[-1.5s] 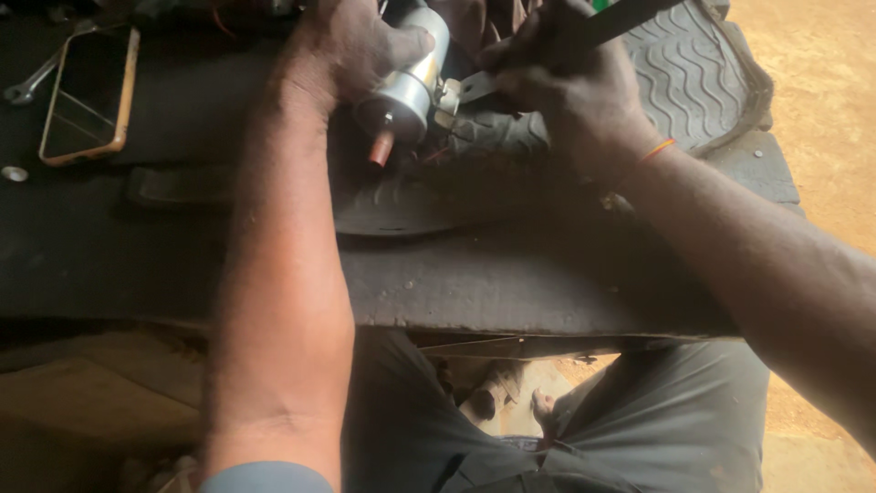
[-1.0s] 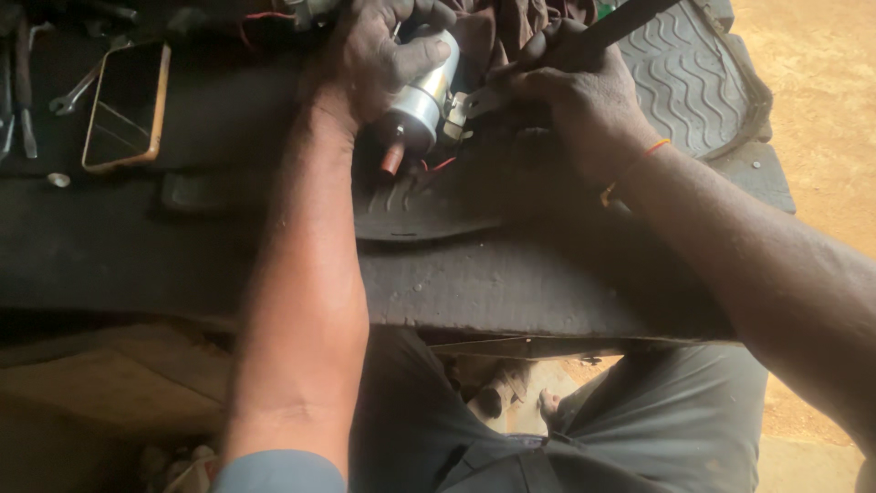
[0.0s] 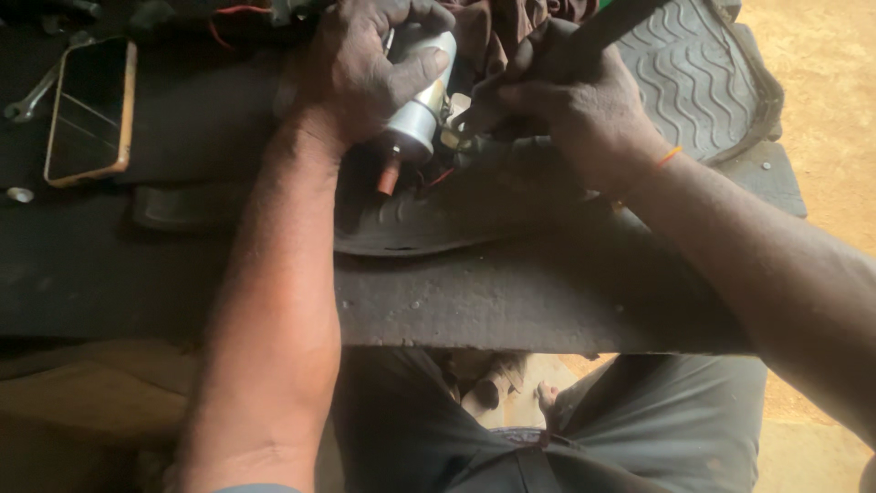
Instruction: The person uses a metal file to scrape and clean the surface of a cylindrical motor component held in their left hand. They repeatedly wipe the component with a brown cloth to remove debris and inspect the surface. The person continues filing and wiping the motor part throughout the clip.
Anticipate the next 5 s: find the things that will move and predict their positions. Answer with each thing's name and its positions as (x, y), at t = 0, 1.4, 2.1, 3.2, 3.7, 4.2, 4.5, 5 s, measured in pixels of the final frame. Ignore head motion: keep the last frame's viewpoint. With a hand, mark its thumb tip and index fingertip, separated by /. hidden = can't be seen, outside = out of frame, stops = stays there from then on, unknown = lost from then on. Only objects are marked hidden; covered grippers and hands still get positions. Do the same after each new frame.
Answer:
long flat hacksaw blade: (582, 41) (575, 42) (653, 20) (607, 41) (593, 50) (580, 43) (572, 39) (610, 53)
right hand: (513, 87)/(521, 58) (508, 80)/(519, 47) (567, 42)/(567, 26) (509, 97)/(521, 69) (504, 99)/(508, 76) (487, 106)/(510, 73) (484, 106)/(512, 82) (483, 112)/(511, 81)

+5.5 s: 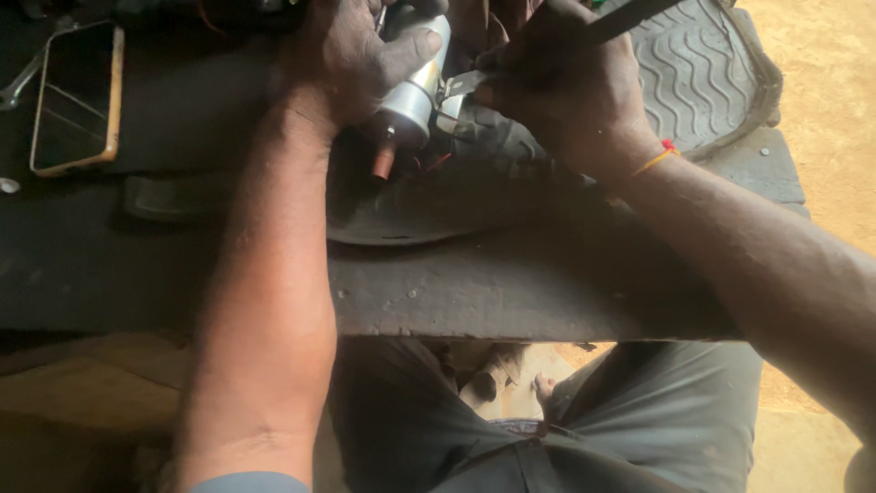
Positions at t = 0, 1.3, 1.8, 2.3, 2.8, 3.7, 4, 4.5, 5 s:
silver cylindrical ignition coil with bracket: (415, 81) (414, 81) (412, 82) (418, 81) (418, 86) (411, 65) (436, 58) (420, 128) (445, 128)
long flat hacksaw blade: (602, 27) (598, 46) (603, 42) (604, 30) (626, 16) hidden hidden hidden hidden
left hand: (440, 42)/(431, 3) (435, 39)/outside (437, 43)/(434, 7) (443, 39)/(438, 4) (439, 44)/(432, 5) (426, 163)/(434, 71) (442, 104)/(428, 35) outside/(408, 28) outside/(421, 8)
right hand: (488, 99)/(523, 66) (483, 120)/(502, 86) (491, 106)/(520, 75) (489, 102)/(520, 73) (509, 67)/(530, 53) outside (587, 8)/(600, 10) (578, 23)/(592, 9) (576, 23)/(591, 2)

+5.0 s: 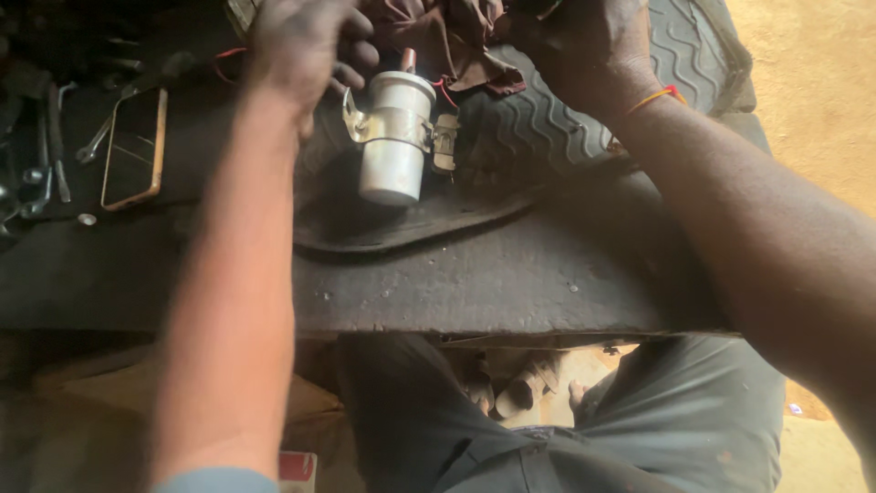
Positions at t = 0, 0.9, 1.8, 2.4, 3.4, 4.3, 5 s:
long flat hacksaw blade: hidden (616, 142) (572, 271) (576, 242) (570, 266) (572, 254) (571, 250)
left hand: outside/(366, 35) (366, 99)/(385, 79) (367, 98)/(379, 77) (364, 98)/(377, 76) stops
right hand: (501, 30)/(516, 9) (472, 170)/(502, 145) (463, 180)/(453, 169) (464, 163)/(457, 156) (454, 167)/(450, 165) (448, 161)/(444, 158) (449, 160)/(443, 152)

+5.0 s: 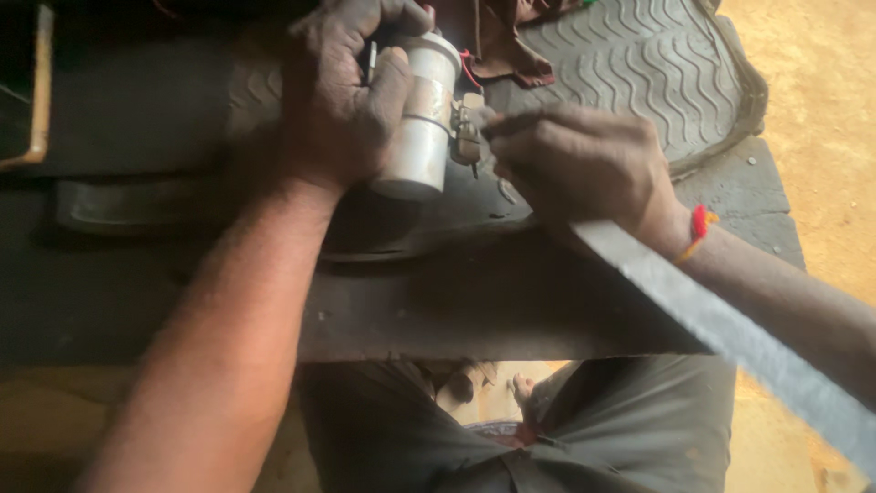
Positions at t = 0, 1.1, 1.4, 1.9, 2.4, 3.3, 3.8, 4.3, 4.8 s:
long flat hacksaw blade: (657, 278) (657, 306) (656, 309) (653, 306) (665, 294) (655, 286) (673, 260) (680, 249) (681, 242)
left hand: (392, 56)/(415, 28) (396, 59)/(417, 24) (393, 57)/(416, 23) (393, 55)/(416, 24) (389, 55)/(410, 28) (390, 57)/(411, 22) (391, 60)/(412, 24) (389, 58)/(405, 32) (390, 56)/(401, 41)
right hand: (499, 154)/(501, 145) (498, 180)/(502, 176) (497, 174)/(500, 173) (500, 177)/(503, 173) (505, 176)/(507, 172) (500, 179)/(503, 175) (510, 181)/(512, 179) (511, 183)/(509, 176) (514, 187)/(520, 177)

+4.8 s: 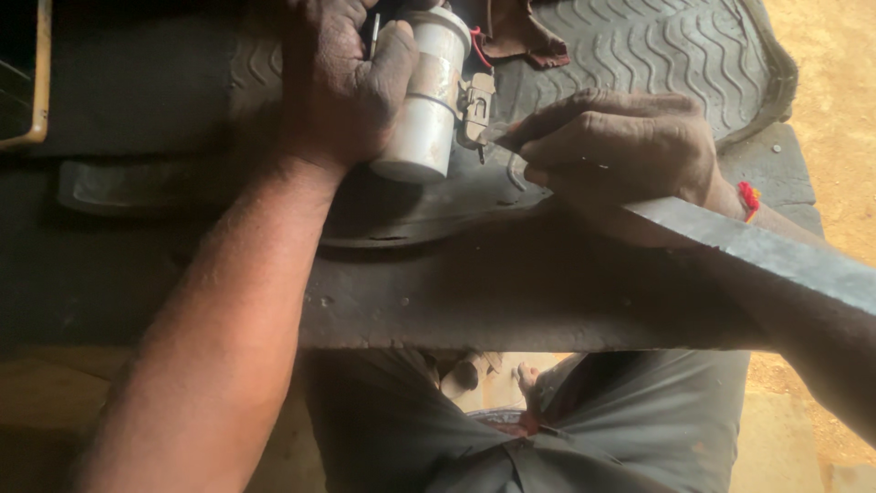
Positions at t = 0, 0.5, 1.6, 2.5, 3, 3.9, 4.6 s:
long flat hacksaw blade: (705, 229) (702, 220) (676, 252) (663, 281) (662, 287) (658, 265) (720, 113)
left hand: (398, 32)/(409, 16) (396, 32)/(415, 4) (389, 29)/outside stops
right hand: (527, 171)/(534, 160) (518, 162)/(525, 149) (503, 146)/(506, 135) (496, 139)/(504, 129) (500, 143)/(504, 140) (496, 150)/(501, 141) (544, 113)/(560, 101)

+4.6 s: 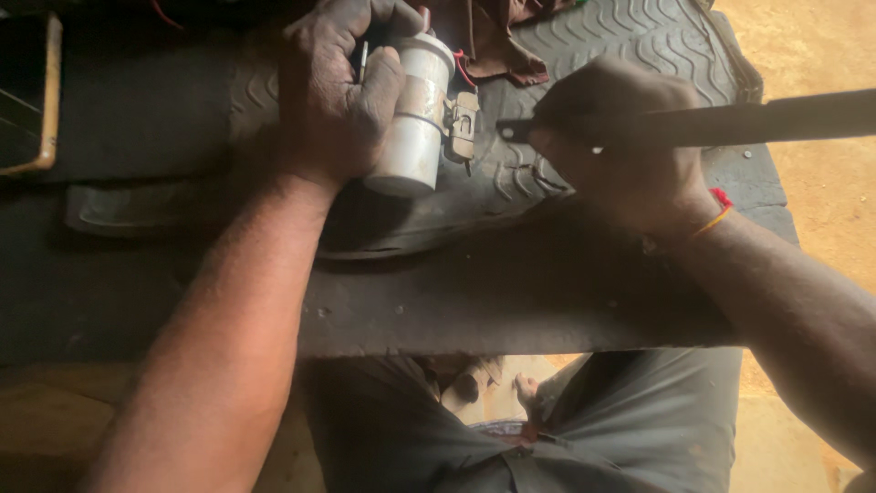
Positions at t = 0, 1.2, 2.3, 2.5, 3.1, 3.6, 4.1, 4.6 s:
long flat hacksaw blade: (698, 126) (640, 139) (690, 139) (656, 66) (650, 83) (652, 87) (650, 106) (667, 111)
right hand: (534, 130)/(549, 117) (496, 133)/(500, 130) (548, 127)/(543, 110) (566, 105)/(569, 97) (500, 134)/(517, 88) (493, 140)/(516, 132) (488, 139)/(519, 129) (501, 144)/(535, 136)

